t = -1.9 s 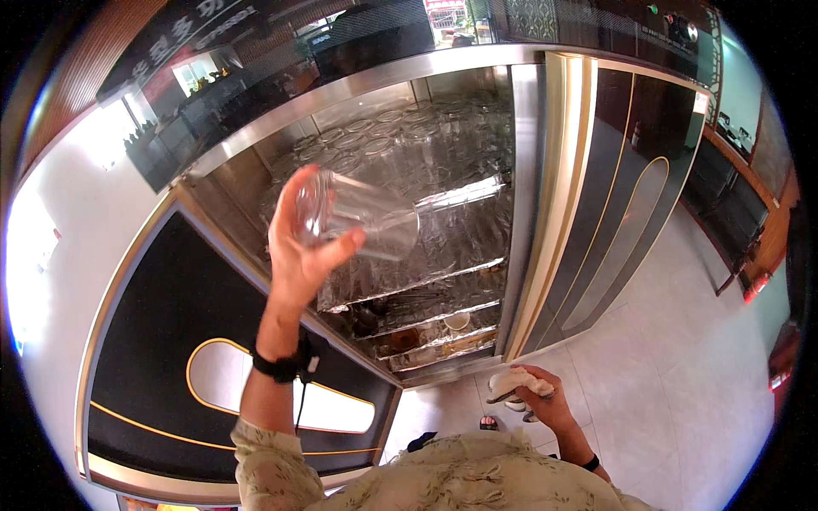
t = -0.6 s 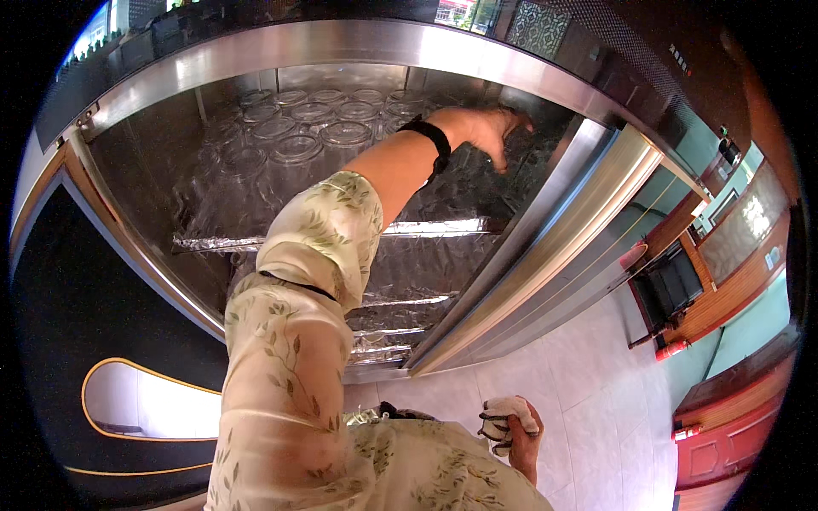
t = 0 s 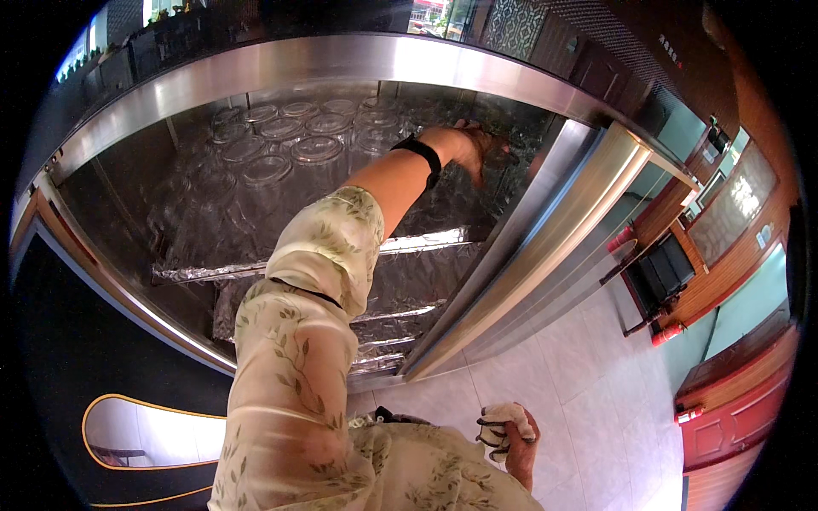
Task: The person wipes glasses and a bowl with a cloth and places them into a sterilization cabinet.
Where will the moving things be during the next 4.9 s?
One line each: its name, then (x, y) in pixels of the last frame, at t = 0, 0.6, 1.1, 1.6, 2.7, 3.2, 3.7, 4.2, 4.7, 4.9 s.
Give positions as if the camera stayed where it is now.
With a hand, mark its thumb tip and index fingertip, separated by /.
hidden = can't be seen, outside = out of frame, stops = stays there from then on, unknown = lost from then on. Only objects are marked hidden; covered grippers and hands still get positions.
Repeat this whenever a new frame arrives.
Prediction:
white wiping cloth: (502, 424) (493, 418) (414, 414) (365, 487) outside (460, 404) (456, 347) (521, 443) (585, 450) (593, 444)
black and gold cabinet door: (115, 390) (115, 390) (115, 390) (117, 421) (144, 452) (200, 479) (271, 327) (273, 244) (336, 273) (336, 273)
black and gold cabinet door: (569, 262) (569, 262) (569, 262) (569, 262) (569, 262) (569, 262) (579, 288) (647, 335) (638, 347) (616, 332)
left hand: (480, 190)/(504, 147) (466, 195)/(478, 148) (265, 461)/(242, 444) unknown
right hand: (510, 421)/(514, 407) (497, 413)/(497, 399) (413, 407)/(400, 395) (365, 486)/(349, 476) outside (460, 383)/(461, 376) (458, 331)/(466, 311) (522, 434)/(529, 424) (591, 438)/(605, 431) (599, 430)/(604, 425)

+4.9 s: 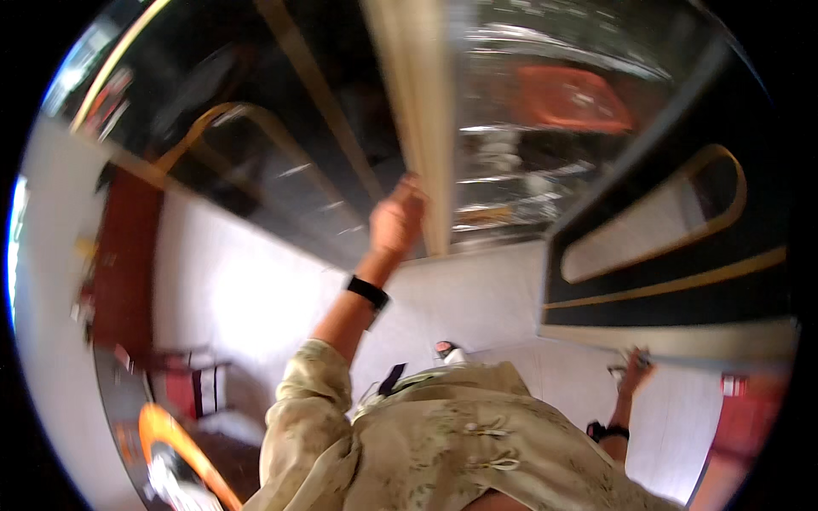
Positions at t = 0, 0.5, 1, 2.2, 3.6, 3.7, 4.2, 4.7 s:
white wiping cloth: (624, 368) (476, 375) (330, 359) (209, 421) (177, 446) (176, 446) (160, 459) outside
white ceramic bowl: hidden hidden hidden (178, 501) (182, 494) (181, 494) (188, 488) (172, 510)
left hand: (420, 204)/(419, 190) (337, 465)/(335, 464) (339, 485)/(339, 483) outside (185, 493)/(191, 494) (184, 492)/(189, 493) (192, 492)/(191, 488) (169, 508)/(169, 504)
right hand: (634, 351)/(642, 348) (498, 313)/(499, 302) (329, 361)/(324, 351) (202, 418)/(202, 416) (173, 443)/(174, 443) (172, 444)/(174, 444) (150, 454)/(154, 456) outside

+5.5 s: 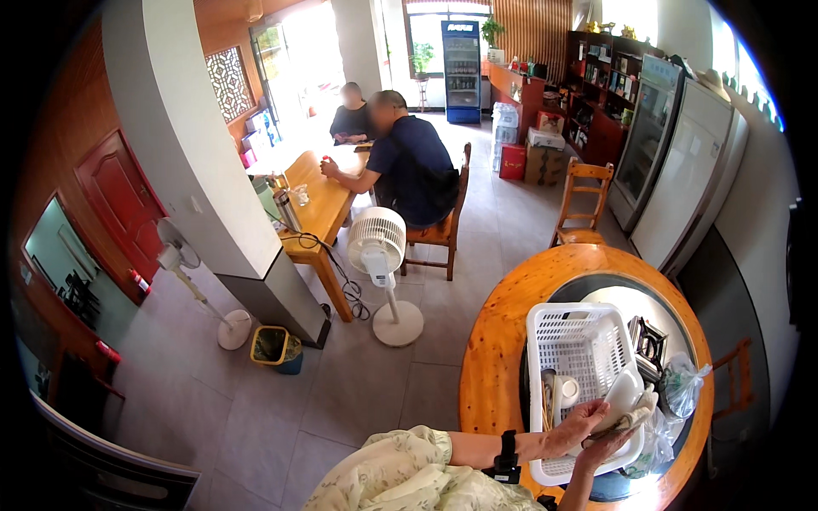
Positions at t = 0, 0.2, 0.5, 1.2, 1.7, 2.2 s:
white wiping cloth: (630, 418) (632, 406) (623, 391) (625, 400) (603, 404) (620, 436)
left hand: (609, 405)/(617, 408) (612, 401)/(622, 404) (611, 396)/(622, 397) (611, 402)/(623, 403) (596, 374)/(607, 379) (595, 382)/(611, 383)
right hand: (626, 427)/(633, 417) (630, 414)/(641, 402) (622, 405)/(640, 393) (620, 414)/(634, 396) (589, 428)/(595, 412) (623, 433)/(629, 415)

